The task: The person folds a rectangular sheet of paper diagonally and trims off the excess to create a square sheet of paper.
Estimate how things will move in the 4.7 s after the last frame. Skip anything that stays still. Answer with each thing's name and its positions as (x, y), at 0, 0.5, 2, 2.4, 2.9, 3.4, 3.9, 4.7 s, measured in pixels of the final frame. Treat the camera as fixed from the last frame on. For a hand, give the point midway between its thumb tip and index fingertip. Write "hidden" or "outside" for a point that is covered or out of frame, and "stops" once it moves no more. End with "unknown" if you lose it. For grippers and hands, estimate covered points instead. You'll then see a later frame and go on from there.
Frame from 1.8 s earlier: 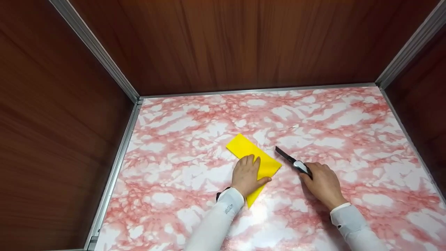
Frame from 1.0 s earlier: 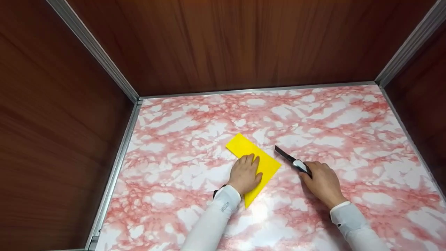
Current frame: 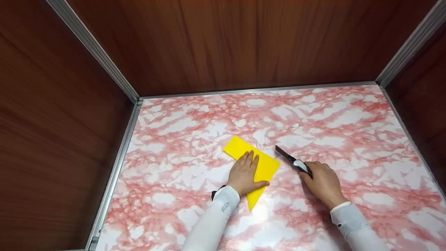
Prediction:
black and silver utility knife: (298, 164) (298, 164) (298, 170) (298, 170) (298, 169) (302, 179) (297, 172) (295, 169)
right hand: (305, 166) (305, 166) (303, 170) (303, 171) (304, 169) (306, 177) (302, 172) (300, 168)

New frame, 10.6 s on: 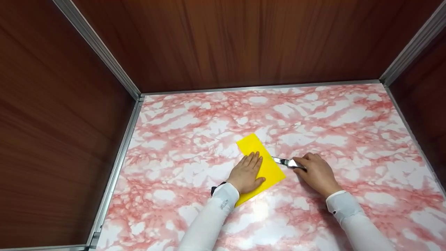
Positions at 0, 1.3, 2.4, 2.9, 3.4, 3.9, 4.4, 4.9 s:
black and silver utility knife: (291, 163) (290, 159) (283, 157) (280, 154) (282, 154) stops
right hand: (296, 163) (295, 159) (288, 156) (285, 154) (288, 153) stops

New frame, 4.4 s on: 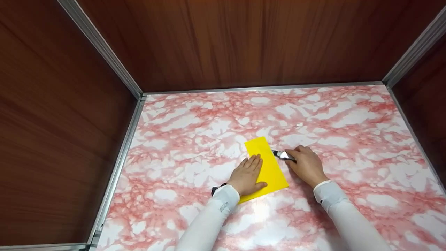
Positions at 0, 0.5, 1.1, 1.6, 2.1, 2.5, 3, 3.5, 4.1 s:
black and silver utility knife: (284, 155) (286, 154) (287, 152) (281, 149) (279, 147) (281, 146) (293, 141) (334, 142) (337, 145)
right hand: (288, 154) (291, 152) (292, 151) (286, 147) (284, 146) (287, 144) (299, 140) (337, 141) (341, 144)

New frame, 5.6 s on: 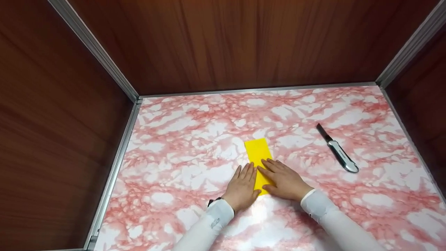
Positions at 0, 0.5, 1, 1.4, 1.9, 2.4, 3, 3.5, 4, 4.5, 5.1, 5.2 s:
yellow paper sheet: (259, 176) (259, 175) (260, 174) (260, 173) (261, 173) (262, 172) (262, 172) (261, 172) (261, 172) (263, 170) (266, 167) (266, 167)
yellow paper strip: (263, 165) (264, 164) (269, 163) (278, 163) (296, 162) (304, 161) stops
right hand: (264, 174) (264, 174) (269, 173) (278, 173) (296, 171) (303, 168) (279, 158) (276, 156) (274, 155) (274, 154) (280, 149) (280, 150)

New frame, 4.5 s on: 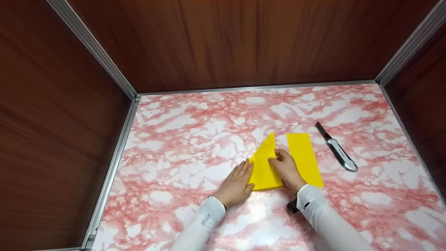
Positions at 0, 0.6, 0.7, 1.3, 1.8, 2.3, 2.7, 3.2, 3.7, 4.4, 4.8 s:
yellow paper sheet: (262, 169) (265, 166) (265, 166) (264, 165) (260, 164) (255, 165) stops
left hand: (257, 171) (258, 158) (258, 160) (246, 153) (232, 146) (229, 143) (230, 144) (230, 143) (229, 143) (254, 168) (255, 172)
right hand: (273, 152) (279, 148) (279, 148) (285, 148) (288, 155) (284, 159) (280, 160) (276, 157) (269, 157) (270, 157) (266, 159)

